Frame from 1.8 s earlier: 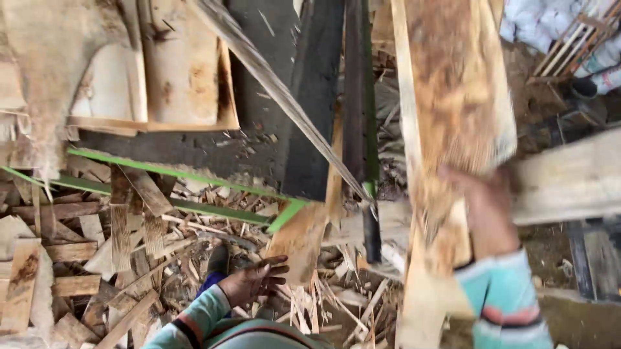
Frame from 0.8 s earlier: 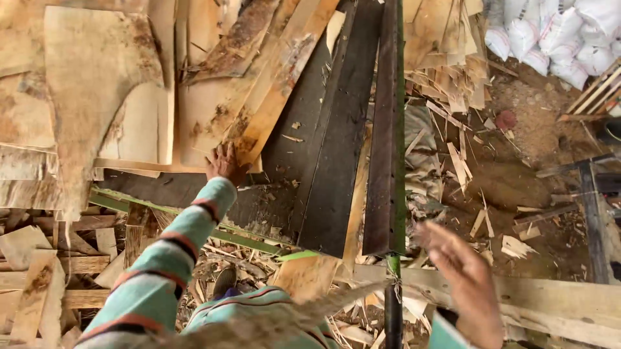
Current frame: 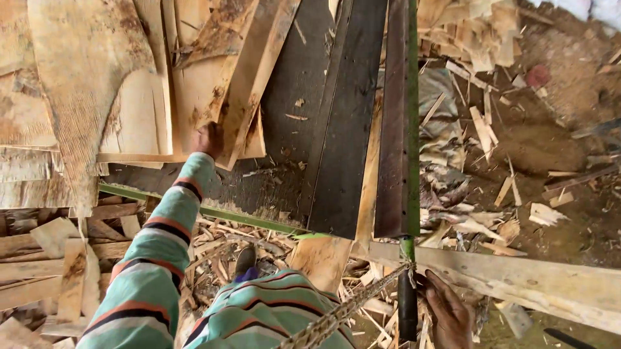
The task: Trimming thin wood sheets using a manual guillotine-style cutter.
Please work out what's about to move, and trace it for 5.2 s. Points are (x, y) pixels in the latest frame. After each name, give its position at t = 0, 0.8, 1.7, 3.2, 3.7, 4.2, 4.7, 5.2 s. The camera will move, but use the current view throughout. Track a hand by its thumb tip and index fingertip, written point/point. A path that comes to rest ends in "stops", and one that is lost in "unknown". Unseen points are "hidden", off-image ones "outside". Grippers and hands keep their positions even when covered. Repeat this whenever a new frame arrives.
long pale veneer strip with a dark knot: (257, 68) (246, 89) outside outside hidden hidden hidden hidden
long narrow tan veneer strip: hidden (244, 103) (244, 103) (244, 103) (244, 103) (272, 68) (315, 176) (341, 234)
left hand: (220, 126)/(218, 130) (227, 195)/(227, 188) (230, 300)/(217, 284) (292, 330)/(294, 311) (228, 207)/(203, 190) (234, 160)/(231, 148) (297, 302)/(297, 300) (309, 201)/(312, 198)
right hand: (431, 290)/(428, 274) (321, 284)/(317, 274) (318, 299)/(311, 291) unknown

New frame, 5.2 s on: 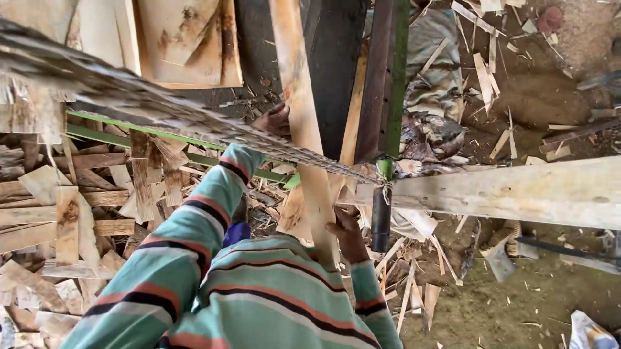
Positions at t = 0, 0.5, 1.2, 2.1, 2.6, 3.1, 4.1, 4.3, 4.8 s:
long narrow tan veneer strip: (304, 126) (273, 180) (208, 223) hidden hidden hidden hidden hidden hidden
long veneer strip with a brown-stained end: hidden hidden hidden outside outside (283, 63) (259, 70) (228, 70) (200, 74)
green cutter blade arm with black handle: (385, 68) (385, 68) (385, 68) (385, 68) (385, 68) (385, 68) (385, 68) (385, 68) (397, 73)
left hand: (283, 117)/(288, 119) (291, 212)/(298, 199) (233, 221)/(242, 222) (187, 63)/(159, 44) (211, 39)/(213, 32) (259, 171)/(266, 161) (251, 82)/(253, 79) (238, 100)/(237, 95) (241, 104)/(234, 101)
right hand: (328, 225)/(327, 201) (394, 259)/(396, 253) (360, 268)/(355, 256) (292, 252)/(293, 244) (306, 251)/(306, 242) (294, 193)/(294, 178) (357, 200)/(364, 191) (399, 195)/(401, 183) (390, 203)/(398, 187)

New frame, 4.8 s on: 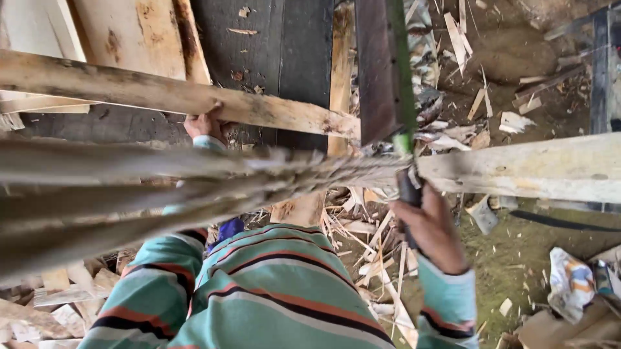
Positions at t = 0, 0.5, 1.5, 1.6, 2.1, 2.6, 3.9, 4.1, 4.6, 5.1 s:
long veneer strip with a brown-stained end: (165, 94) (155, 103) (209, 129) (164, 124) (136, 91) (137, 96) (107, 94) (92, 164) (228, 238) (196, 186)
green cutter blade arm with black handle: (385, 53) (353, 67) (367, 38) (361, 35) (365, 30) (359, 41) (360, 51) (372, 21) (357, 40) (357, 40)
left hand: (219, 105)/(211, 102) (219, 102)/(213, 98) (174, 144)/(173, 137) (167, 144)/(156, 136) (174, 74)/(189, 75) (124, 114)/(146, 98) (73, 101)/(60, 95) (111, 173)/(113, 171) (221, 244)/(223, 244) (175, 189)/(188, 187)
right hand: (393, 203)/(400, 184) (333, 208)/(341, 195) (355, 208)/(364, 205) (354, 206)/(364, 207) (358, 205)/(367, 201) (355, 206)/(364, 201) (359, 199)/(360, 201) (372, 204)/(369, 201) (378, 258)/(384, 254) (281, 260)/(280, 255)

